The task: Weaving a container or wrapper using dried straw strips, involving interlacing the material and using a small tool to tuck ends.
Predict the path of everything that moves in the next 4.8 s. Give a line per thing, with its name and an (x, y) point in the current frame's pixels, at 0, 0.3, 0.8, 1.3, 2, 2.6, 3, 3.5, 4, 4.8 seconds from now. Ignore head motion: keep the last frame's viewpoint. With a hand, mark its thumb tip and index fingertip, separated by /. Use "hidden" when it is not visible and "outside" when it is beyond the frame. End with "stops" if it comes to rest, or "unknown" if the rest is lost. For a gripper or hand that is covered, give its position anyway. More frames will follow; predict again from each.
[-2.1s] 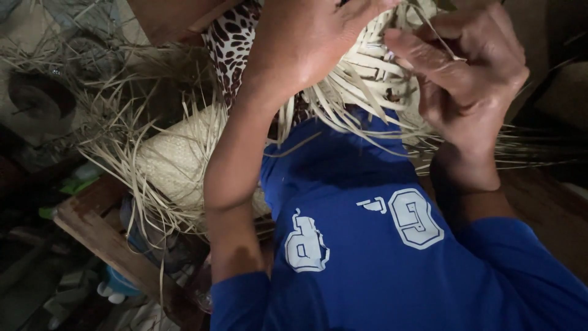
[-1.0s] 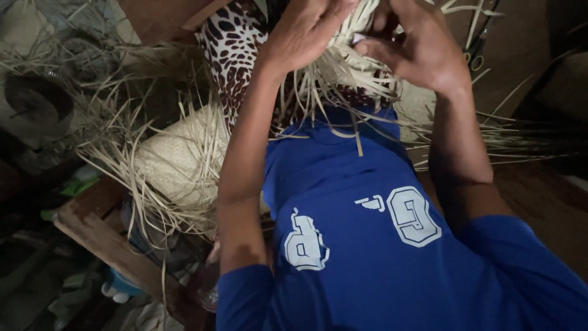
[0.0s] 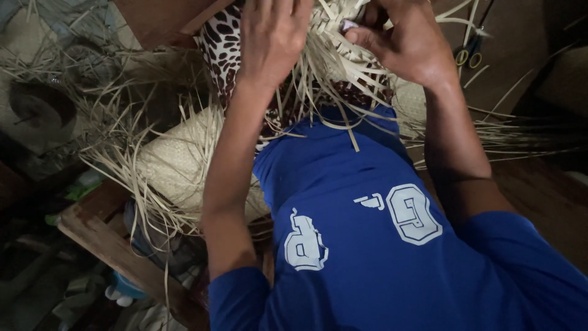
small lilac-handled weaving tool: (349, 26) (349, 26) (347, 24) (348, 22) (345, 21) (344, 20) (343, 18) (344, 11) (346, 9) hidden
right hand: (345, 37)/(363, 24) (346, 35)/(361, 18) (342, 36)/(353, 8) (346, 30)/(354, 4) (342, 31)/(353, 10) (341, 30)/(355, 16) (342, 27)/(355, 12) (344, 19)/(356, 7) (354, 18)/(358, 10) (372, 26)/(359, 18)

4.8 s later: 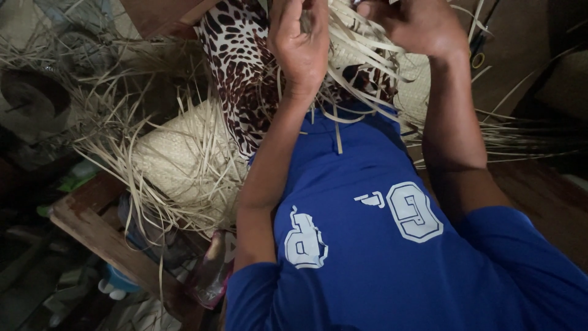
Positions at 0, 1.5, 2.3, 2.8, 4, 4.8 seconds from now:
woven straw container: (353, 28) (351, 25) (355, 29) (353, 33) (342, 22) outside
small lilac-handled weaving tool: hidden hidden hidden (358, 5) (384, 31) outside
left hand: outside (318, 6)/outside (321, 7)/outside (324, 13)/outside (328, 42)/(331, 7) (305, 27)/outside
right hand: (379, 19)/(366, 10) (367, 7)/(373, 12) (365, 9)/(370, 15) (362, 12)/(370, 20) (352, 38)/(357, 17) outside

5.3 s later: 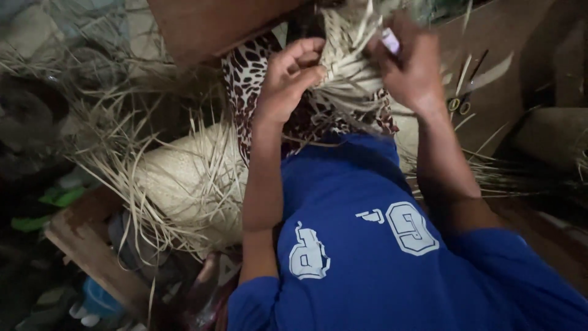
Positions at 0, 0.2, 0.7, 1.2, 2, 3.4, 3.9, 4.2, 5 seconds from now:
woven straw container: (349, 51) (350, 59) (352, 62) (354, 67) (364, 62) (363, 80) (359, 74) stops
small lilac-handled weaving tool: (390, 40) (395, 46) (392, 41) (400, 43) hidden hidden (383, 60) (384, 62) hidden
left hand: (324, 72)/(326, 42) (334, 68)/(334, 49) (342, 61)/(340, 52) (341, 53)/(346, 54) (348, 59)/(350, 24) (371, 59)/(363, 67) unknown
right hand: (377, 47)/(380, 33) (373, 51)/(374, 52) (372, 45)/(371, 46) (378, 47)/(375, 49) (398, 57)/(397, 47) (371, 75)/(377, 62) (369, 63)/(376, 58) (369, 65)/(383, 57) (365, 76)/(361, 50)

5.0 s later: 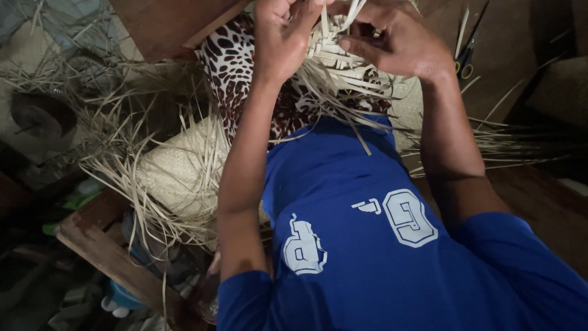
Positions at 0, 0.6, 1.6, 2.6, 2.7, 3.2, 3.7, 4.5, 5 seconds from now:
woven straw container: (334, 46) (336, 44) (372, 34) (362, 21) (353, 26) (348, 33) (347, 36) (352, 31) (354, 28)
black and yellow scissors: (467, 55) (467, 55) (467, 55) (467, 41) (379, 38) (360, 25) (364, 25) (379, 25) hidden
left hand: outside (299, 35)/(326, 20) outside outside outside (339, 13)/outside (343, 12)/(349, 4) (341, 15)/outside (323, 5)/outside
right hand: (341, 45)/(333, 15) (345, 35)/(366, 42) unknown

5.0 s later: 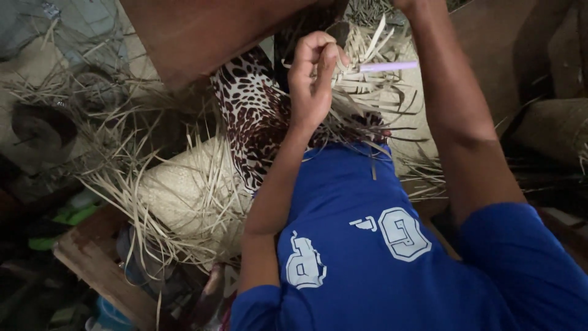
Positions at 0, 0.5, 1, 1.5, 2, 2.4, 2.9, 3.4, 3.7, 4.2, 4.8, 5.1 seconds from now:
woven straw container: (360, 70) (362, 70) (345, 76) (343, 82) (342, 82) (342, 80) (345, 78) (348, 78) (344, 78) (345, 76) (341, 76) (340, 77)
small lilac-handled weaving tool: (387, 66) (387, 66) (366, 74) (354, 77) (355, 75) (358, 71) (360, 67) (363, 67) (366, 71) (369, 70) (361, 73) (358, 72)
left hand: (334, 51)/(334, 41) (335, 58)/(337, 42) (317, 58)/(323, 53) (324, 78)/(325, 71) (328, 72)/(331, 64) (327, 66)/(322, 51) (324, 62)/(316, 50) (327, 64)/(318, 53) (325, 65)/(318, 55) (324, 67)/(319, 59) (311, 64)/(313, 37) (315, 65)/(312, 51)

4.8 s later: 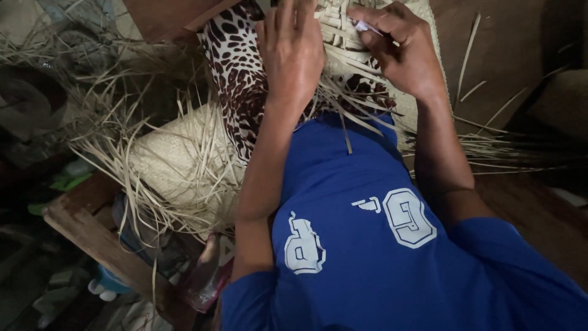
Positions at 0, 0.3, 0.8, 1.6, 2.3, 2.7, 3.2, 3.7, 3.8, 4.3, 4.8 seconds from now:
woven straw container: (342, 35) (340, 36) (340, 36) (342, 37) (349, 34) (353, 35) (346, 37) (343, 37) (344, 37) (366, 37) (351, 35)
small lilac-handled weaving tool: (366, 27) (364, 26) (365, 27) (366, 28) (379, 23) (380, 26) (376, 28) (371, 30) (372, 29) (428, 15) (389, 47)
left hand: (307, 19)/outside (312, 21)/(309, 2) (306, 20)/outside (314, 17)/outside (319, 19)/outside (317, 25)/(319, 11) (316, 24)/(312, 12) (313, 22)/(306, 15) (316, 23)/(311, 15) (339, 30)/(326, 11) (346, 54)/(337, 26)
right hand: (362, 34)/(353, 10) (361, 35)/(353, 11) (363, 35)/(353, 15) (363, 36)/(355, 16) (377, 34)/(372, 18) (377, 37)/(371, 20) (374, 39)/(369, 19) (371, 39)/(366, 18) (372, 38)/(367, 19) (401, 21)/outside (354, 41)/(364, 22)

